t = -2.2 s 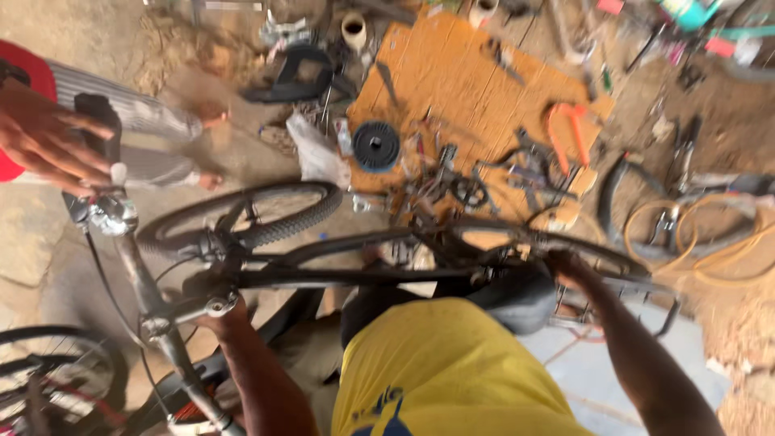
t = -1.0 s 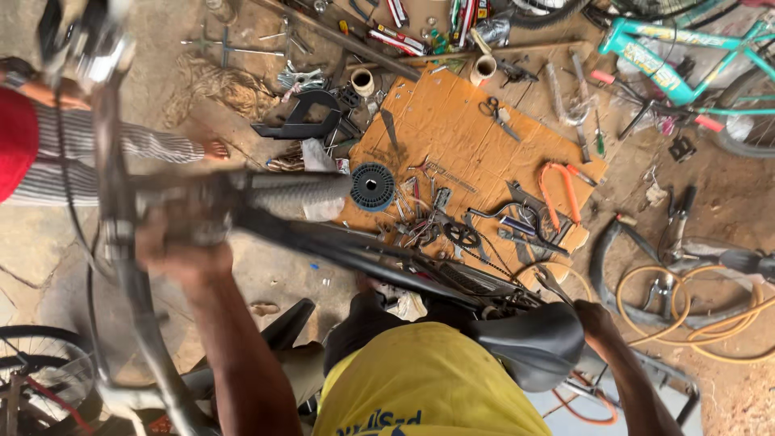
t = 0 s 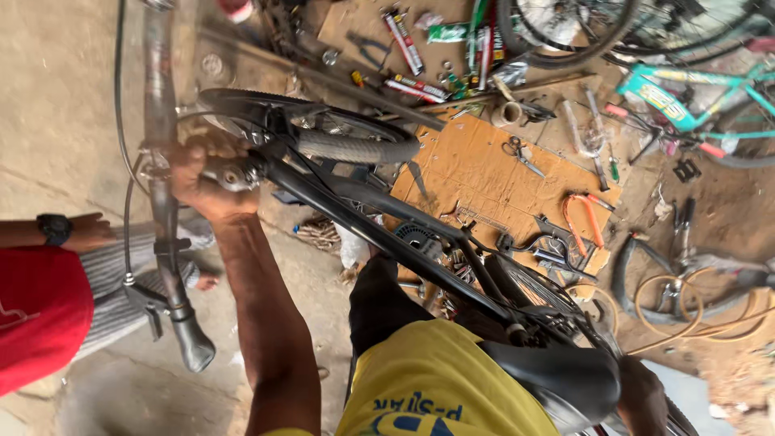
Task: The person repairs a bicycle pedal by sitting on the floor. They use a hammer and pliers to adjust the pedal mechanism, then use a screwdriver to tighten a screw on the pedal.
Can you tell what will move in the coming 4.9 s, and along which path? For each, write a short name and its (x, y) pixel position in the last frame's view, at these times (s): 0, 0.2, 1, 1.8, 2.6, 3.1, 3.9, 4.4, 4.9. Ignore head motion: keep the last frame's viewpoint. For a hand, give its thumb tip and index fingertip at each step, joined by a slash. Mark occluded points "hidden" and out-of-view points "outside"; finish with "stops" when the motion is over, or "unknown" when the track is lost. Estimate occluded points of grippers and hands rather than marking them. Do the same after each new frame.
black bicycle: (400, 242) (375, 234) (357, 121) (368, 108) (365, 90) (367, 76) (423, 126) stops
large open-ended steel wrench: hidden hidden hidden (499, 81) (516, 93) (517, 91) (512, 137) (446, 223) (412, 269)
black pedal with crank arm: hidden hidden hidden (391, 146) (394, 132) (400, 130) (411, 159) stops
left hand: (214, 164)/(193, 140) (149, 167)/(156, 154) (133, 101)/(154, 92) (169, 53)/(184, 48) outside outside (317, 213)/(289, 220) (329, 229)/(312, 230) (382, 231)/(380, 224)
right hand: (609, 360)/(613, 365) (590, 313)/(595, 318) (540, 94)/(547, 98) (512, 92)/(512, 79) (523, 102)/(526, 92) (516, 94)/(518, 84) (520, 145)/(522, 127) (413, 250)/(417, 236) (415, 260)/(413, 257)

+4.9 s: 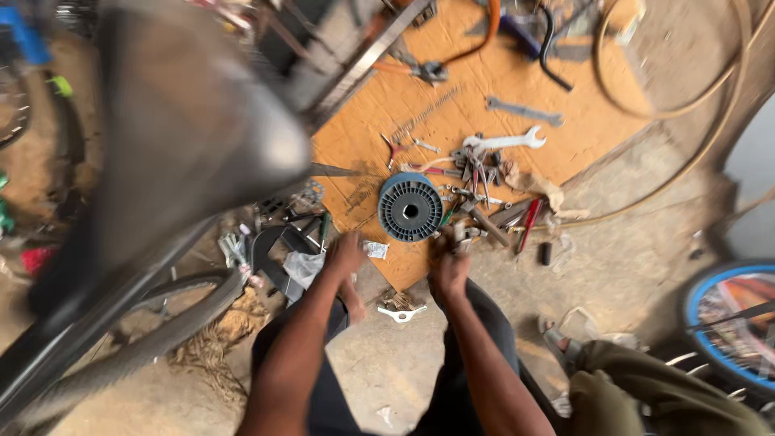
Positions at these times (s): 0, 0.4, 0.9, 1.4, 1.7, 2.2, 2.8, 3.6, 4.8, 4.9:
large open-ended steel wrench: (453, 246) (461, 246) (484, 226) (471, 182) (344, 150) (355, 178) stops
blue plastic spool: (409, 207) (394, 195) (384, 272) (383, 300) (370, 261) (354, 261) stops
black pedal with crank arm: (254, 162) (254, 162) (254, 162) (254, 162) (254, 162) (254, 162) (254, 162) (254, 162) (199, 188) (198, 186)
left hand: (368, 250)/(359, 239) (377, 201)/(372, 183) (373, 287)/(377, 277) (379, 299)/(384, 288) (400, 261)/(404, 247) (321, 187)/(308, 171) (169, 141)/(167, 129) (103, 208)/(100, 195) (175, 201)/(136, 158) (180, 195)/(121, 150)
right hand: (441, 239)/(436, 237) (455, 231)/(455, 222) (478, 210)/(475, 200) (453, 173)/(447, 164) (354, 166)/(360, 161) (354, 145)/(346, 131) (360, 289)/(344, 268) (314, 271)/(280, 240) (218, 128)/(204, 121) (213, 138)/(203, 130)

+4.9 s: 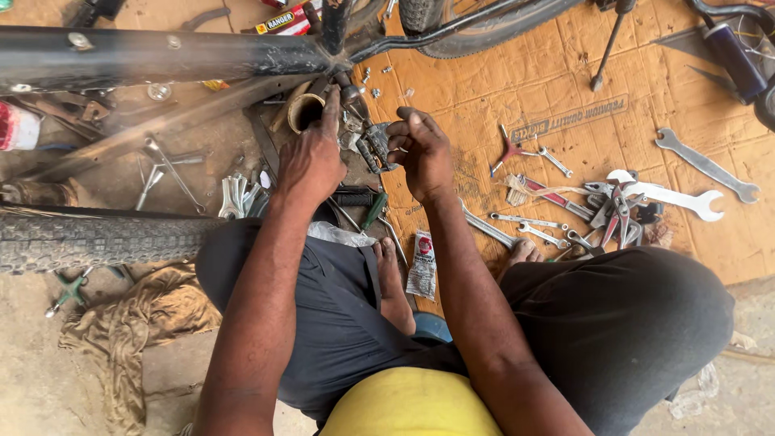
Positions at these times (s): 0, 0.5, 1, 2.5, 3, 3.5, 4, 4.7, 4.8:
black pedal with crank arm: (375, 147) (383, 146) (404, 142) (385, 154) (387, 153) (381, 155) (374, 156) (390, 150) (386, 144)
small silver spanner: (542, 235) (542, 235) hidden (494, 209) (450, 173) (360, 100) (342, 97) (353, 97) (354, 97)
left hand: (330, 157)/(325, 83) (350, 163)/(342, 156) (399, 162)/(391, 136) (371, 115)/(362, 111) (373, 116)/(364, 111) (374, 114)/(361, 113) (367, 114)/(357, 110) stops
right hand: (415, 115)/(398, 110) (492, 115)/(440, 98) (599, 101)/(561, 82) (476, 209)/(482, 196) (465, 162)/(470, 164) (386, 82)/(393, 87) (368, 92)/(378, 97) (383, 164)/(386, 162) (394, 157)/(400, 158)

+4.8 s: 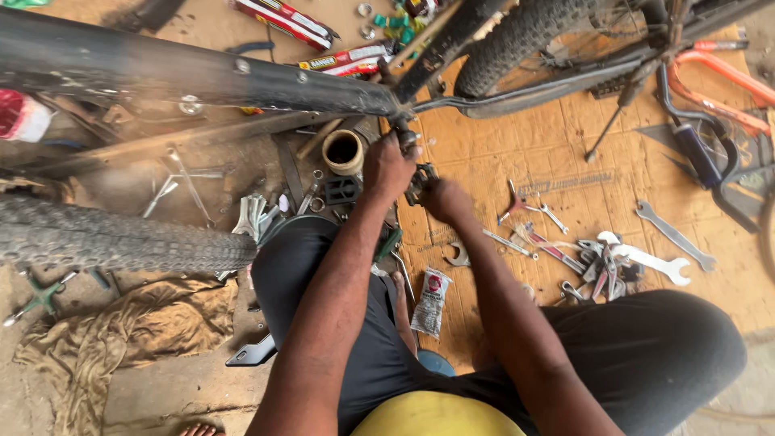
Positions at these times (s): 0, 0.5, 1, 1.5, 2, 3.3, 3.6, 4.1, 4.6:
black pedal with crank arm: (421, 184) (419, 191) (429, 191) (424, 190) (426, 207) (356, 162) (365, 166) (367, 159) (382, 190)
small silver spanner: (426, 139) (424, 140) (466, 194) (480, 248) stops
wooden-handled hammer: hidden hidden hidden hidden (612, 367) (438, 143) (430, 146) (491, 163) (456, 195)
left hand: (417, 152)/(406, 148) (421, 152)/(408, 149) (424, 156)/(417, 149) (389, 159)/(389, 153) (439, 197)/(430, 182) (359, 163)/(360, 162) (362, 162)/(364, 165) (365, 163)/(364, 170) (386, 174)/(385, 165)
right hand: (425, 197)/(428, 198) (437, 146)/(438, 147) (467, 206)/(466, 194) (517, 195)/(517, 186) (649, 225)/(649, 218) (451, 181)/(463, 142) (419, 176)/(430, 137) (448, 183)/(454, 154) (464, 212)/(465, 201)

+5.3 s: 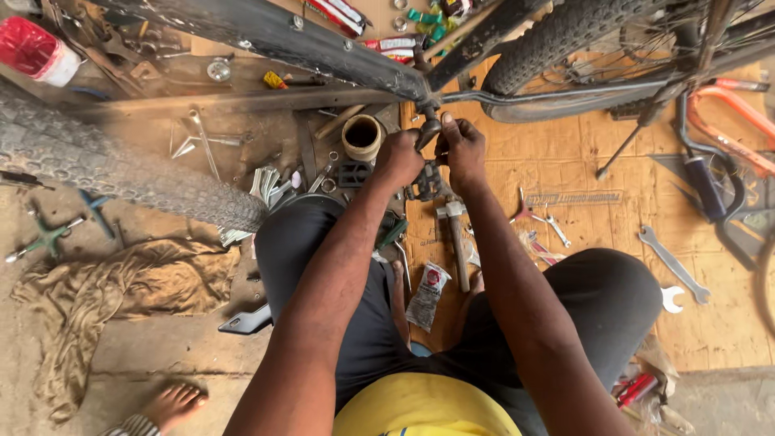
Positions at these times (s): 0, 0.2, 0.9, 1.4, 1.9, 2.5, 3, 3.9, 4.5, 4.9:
black pedal with crank arm: (426, 180) (429, 178) (445, 176) (463, 184) (473, 177) (462, 176) (464, 178) (461, 169) (460, 175) (435, 166)
steel combination pliers: hidden hidden hidden hidden (597, 268) (597, 268) (596, 261) (593, 249) (488, 209) (462, 147)
red-handled slip-joint pliers: (618, 290) (618, 290) (618, 290) (617, 282) (617, 276) (571, 266) (550, 248) stops
red-handled pipe wrench: hidden hidden hidden (625, 270) (625, 270) (625, 270) (634, 291) (583, 269) stops
beige cloth strip: hidden hidden hidden (559, 248) (559, 248) (559, 248) hidden hidden (504, 198) (461, 166)
left hand: (413, 157)/(415, 148) (415, 156)/(421, 141) (441, 147)/(435, 140) (473, 181)/(452, 176) (496, 198)/(490, 177) (505, 212)/(502, 190) (509, 204)/(506, 182) (496, 200)/(494, 180) (461, 153)/(449, 150) (437, 138)/(430, 131)
right hand: (447, 115)/(442, 134) (444, 113)/(442, 127) (549, 224)/(551, 228) (596, 258)/(599, 260) (597, 280)/(610, 281) (545, 284)/(560, 277) (572, 250)/(573, 253) (588, 242)/(594, 236) (492, 194)/(483, 192) (455, 179)/(455, 173)

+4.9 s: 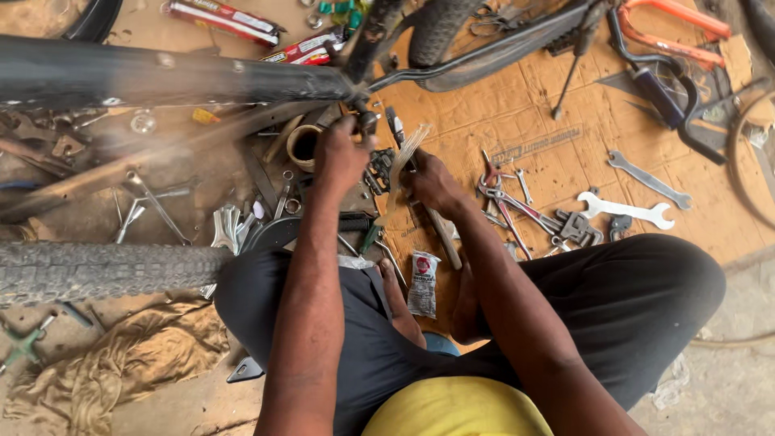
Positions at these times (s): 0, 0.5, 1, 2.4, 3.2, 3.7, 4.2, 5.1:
black pedal with crank arm: (379, 170) (381, 174) (374, 180) (385, 184) (390, 172) (386, 176) (388, 176) (383, 172)
steel combination pliers: (401, 143) (388, 144) (392, 149) (455, 198) (440, 164) (447, 166) (426, 172) (382, 129)
beige cloth strip: (403, 163) (369, 181) hidden (383, 207) (383, 207) (383, 207) (383, 207) hidden
left hand: (372, 141)/(363, 135) (370, 139)/(364, 135) (366, 141)/(358, 140) (375, 147)/(358, 133) (381, 131)/(367, 125) (383, 134)/(366, 122) (378, 135)/(358, 113) (374, 144)/(362, 111)
right hand: (403, 177)/(403, 170) (390, 184)/(397, 160) (393, 172)/(392, 156) (435, 152)/(449, 158) (445, 169)/(435, 179) (453, 168)/(436, 167) (420, 204)/(415, 171) (394, 159)/(379, 118)

